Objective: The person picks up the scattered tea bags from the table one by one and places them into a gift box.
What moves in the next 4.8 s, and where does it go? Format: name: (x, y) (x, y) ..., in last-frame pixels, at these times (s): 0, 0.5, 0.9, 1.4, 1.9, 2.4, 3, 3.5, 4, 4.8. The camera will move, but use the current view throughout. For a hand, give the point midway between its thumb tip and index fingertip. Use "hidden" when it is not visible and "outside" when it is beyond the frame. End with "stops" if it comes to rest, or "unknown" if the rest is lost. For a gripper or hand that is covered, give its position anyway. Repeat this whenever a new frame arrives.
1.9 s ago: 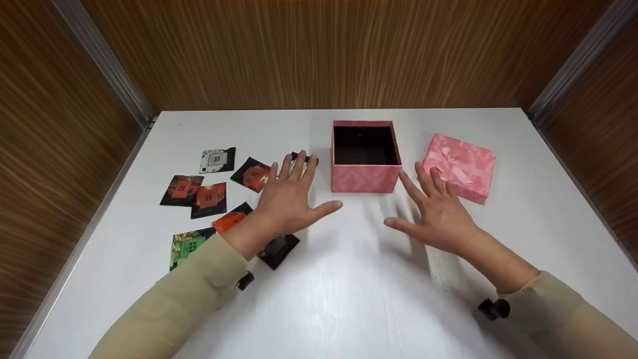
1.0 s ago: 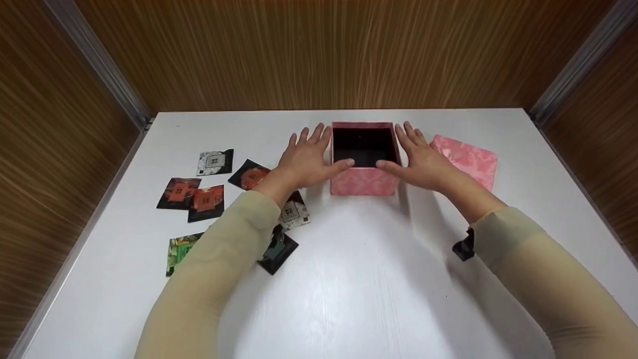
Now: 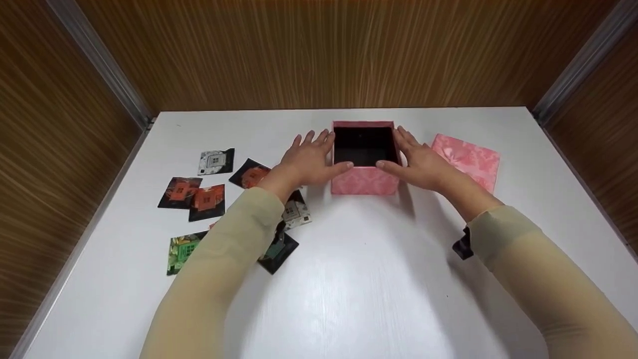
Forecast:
open pink gift box: (364, 161) (364, 164) (363, 166) (362, 177) (361, 189) (360, 201) (359, 213) (358, 221) stops

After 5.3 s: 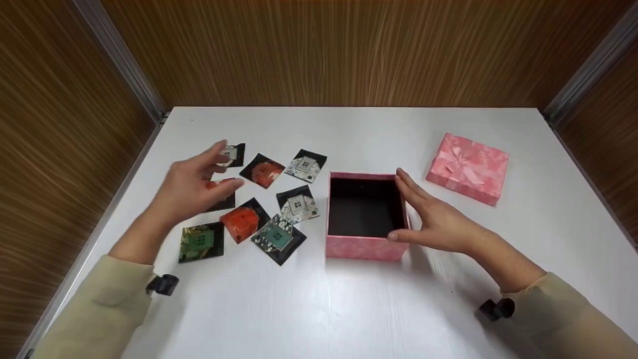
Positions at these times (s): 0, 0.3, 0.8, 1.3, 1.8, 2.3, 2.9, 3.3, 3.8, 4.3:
red and black tea bag: (192, 184) (192, 184) (192, 184) (192, 184) (193, 183) (194, 183) (188, 183) (179, 175) (210, 152) (270, 150)
left hand: (242, 160) (199, 157) (188, 164) (195, 170) (197, 175) (199, 175) (194, 175) (180, 164) (209, 144) (270, 141)

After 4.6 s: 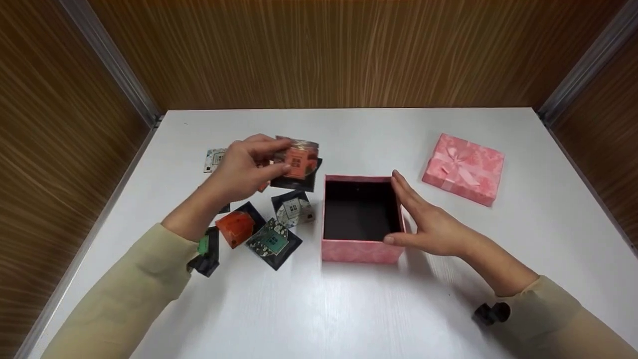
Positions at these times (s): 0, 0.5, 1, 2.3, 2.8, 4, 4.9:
red and black tea bag: (296, 164) (333, 176) (351, 191) (372, 209) (372, 211) (368, 219) (368, 219)
left hand: (296, 153) (336, 165) (356, 182) (378, 204) (377, 210) (282, 167) (207, 219)

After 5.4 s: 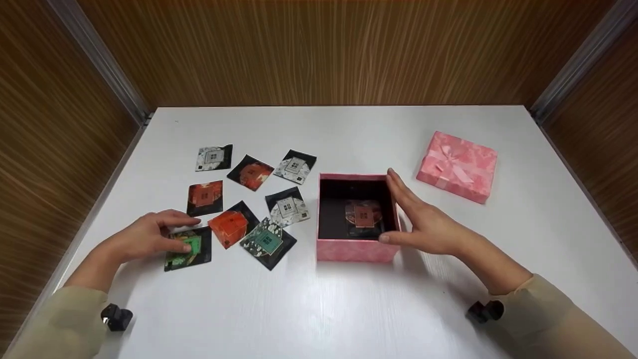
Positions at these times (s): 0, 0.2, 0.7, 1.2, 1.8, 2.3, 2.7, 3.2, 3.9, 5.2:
light green and black tea bag: (188, 248) (188, 248) (188, 246) (183, 245) (185, 219) (210, 190) (246, 174) (294, 165) (342, 177) (364, 207)
left hand: (202, 232) (204, 234) (206, 233) (201, 227) (192, 196) (209, 180) (245, 169) (290, 158) (340, 168) (368, 195)

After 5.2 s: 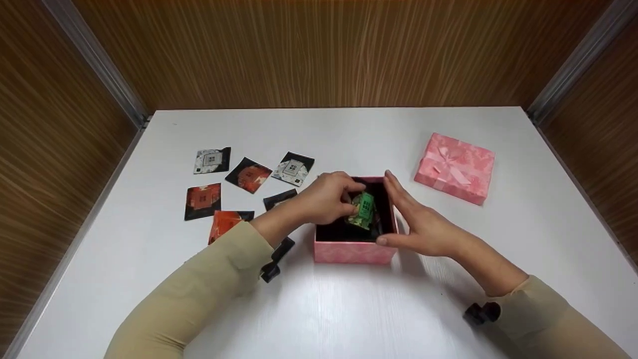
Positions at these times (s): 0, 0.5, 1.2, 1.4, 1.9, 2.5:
left hand: (366, 197) (368, 200) (365, 207) (366, 205) (366, 198) (318, 155)

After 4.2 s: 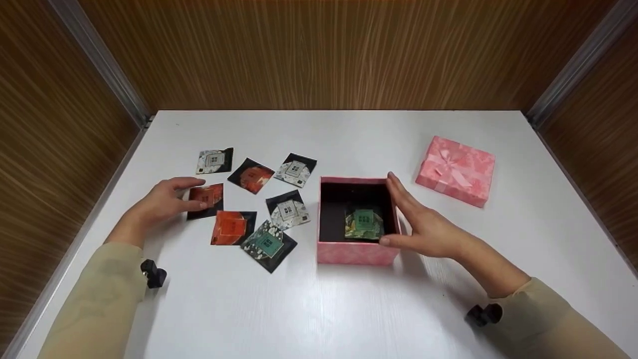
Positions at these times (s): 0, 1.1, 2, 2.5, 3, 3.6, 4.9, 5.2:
red and black tea bag: (205, 201) (205, 200) (205, 199) (203, 194) (199, 174) (231, 154) (338, 180) (351, 185)
left hand: (212, 192) (214, 195) (213, 193) (208, 185) (207, 169) (237, 150) (341, 176) (354, 181)

